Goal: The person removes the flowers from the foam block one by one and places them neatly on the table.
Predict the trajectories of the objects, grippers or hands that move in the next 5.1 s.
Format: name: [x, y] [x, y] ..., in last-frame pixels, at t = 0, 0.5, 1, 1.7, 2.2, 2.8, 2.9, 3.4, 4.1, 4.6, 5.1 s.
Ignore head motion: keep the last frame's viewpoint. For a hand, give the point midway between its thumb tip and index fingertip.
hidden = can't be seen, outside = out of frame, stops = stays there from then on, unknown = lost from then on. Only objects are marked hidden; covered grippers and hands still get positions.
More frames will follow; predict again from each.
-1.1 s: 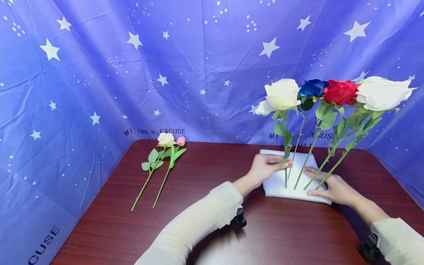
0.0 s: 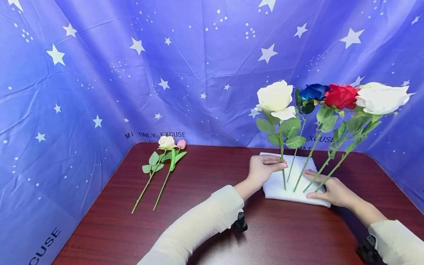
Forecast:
cream rose with leafy stem: [279, 128] [274, 128] [264, 121] [248, 127] [241, 142] [237, 167] [235, 166] [223, 167] [202, 173] [187, 174] [184, 171]
left hand: [288, 163] [288, 161] [282, 154] [260, 160] [248, 172] [236, 188] [233, 188] [222, 187] [201, 192] [188, 190] [183, 186]

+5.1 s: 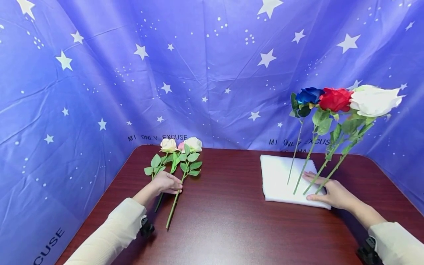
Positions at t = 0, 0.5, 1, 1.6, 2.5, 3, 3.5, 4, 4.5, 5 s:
blue rose with thin stem: [301, 124] [301, 124] [301, 124] [301, 124] [301, 124] [300, 125] [299, 127] [292, 127] [297, 132] [298, 133]
left hand: [184, 187] [186, 179] [210, 165] [252, 154] [299, 155] [299, 158] stops

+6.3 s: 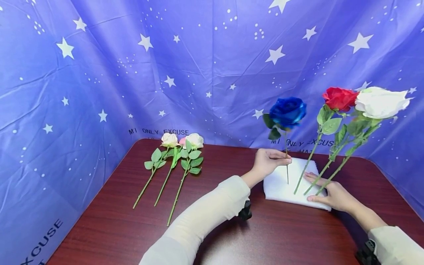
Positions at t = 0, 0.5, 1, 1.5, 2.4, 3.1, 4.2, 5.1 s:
blue rose with thin stem: [286, 135] [273, 132] [260, 123] [258, 125] [240, 136] [222, 150] [203, 168] [203, 168]
left hand: [295, 159] [290, 157] [278, 151] [262, 155] [242, 163] [223, 173] [205, 181] [201, 180]

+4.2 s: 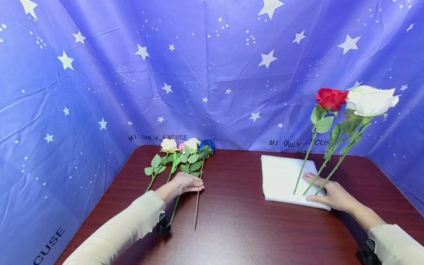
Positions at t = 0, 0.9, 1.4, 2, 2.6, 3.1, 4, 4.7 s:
left hand: [204, 184] [200, 183] [216, 167] [252, 164] [286, 162] [306, 163] [310, 162] [309, 158]

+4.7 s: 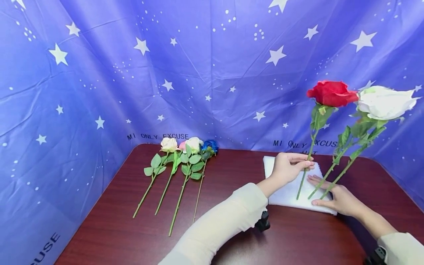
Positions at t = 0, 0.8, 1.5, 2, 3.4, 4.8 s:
red rose with leafy stem: [317, 129] [295, 132] [272, 139] [249, 145] [220, 175] [224, 173]
left hand: [317, 161] [299, 165] [275, 168] [253, 172] [225, 192] [224, 186]

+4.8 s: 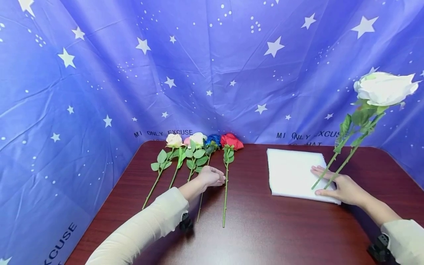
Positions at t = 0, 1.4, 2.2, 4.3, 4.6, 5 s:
pale green rose with leafy stem: [348, 130] [348, 130] [349, 133] hidden [291, 115] [273, 124]
left hand: [227, 179] [309, 165] [335, 169] unknown

